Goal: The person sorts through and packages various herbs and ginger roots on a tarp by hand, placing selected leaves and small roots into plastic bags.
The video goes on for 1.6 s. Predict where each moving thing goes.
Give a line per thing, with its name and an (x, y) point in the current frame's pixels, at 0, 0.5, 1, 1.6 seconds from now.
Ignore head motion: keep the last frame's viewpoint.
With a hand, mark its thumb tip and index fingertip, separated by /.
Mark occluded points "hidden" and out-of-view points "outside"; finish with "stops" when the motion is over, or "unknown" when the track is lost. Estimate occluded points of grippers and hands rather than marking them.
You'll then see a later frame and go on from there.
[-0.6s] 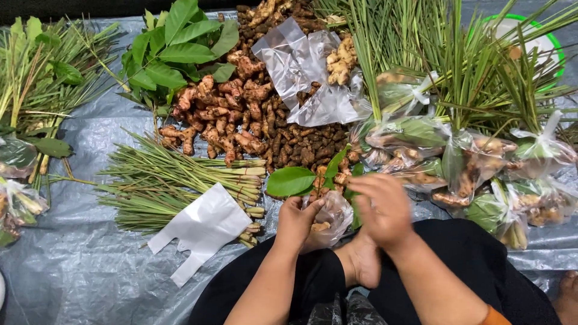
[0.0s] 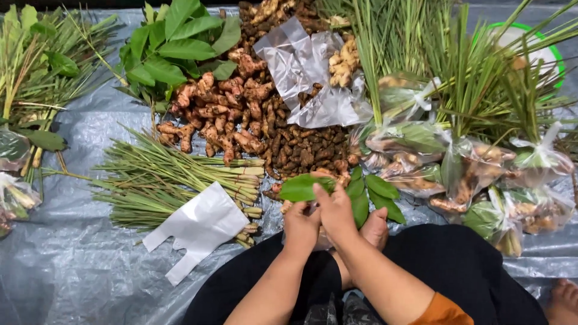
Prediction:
small clear plastic bag of roots: (318, 238) (312, 227) (299, 238) (302, 222)
sprig of broad green leaves: (305, 188) (354, 198) (306, 222) hidden
left hand: (321, 210)/(319, 206) (294, 203)/(300, 196) (280, 210)/(291, 201) (316, 239)/(320, 231)
right hand: (317, 186)/(316, 173) (363, 183)/(364, 172) (315, 218)/(298, 209) (298, 215)/(297, 221)

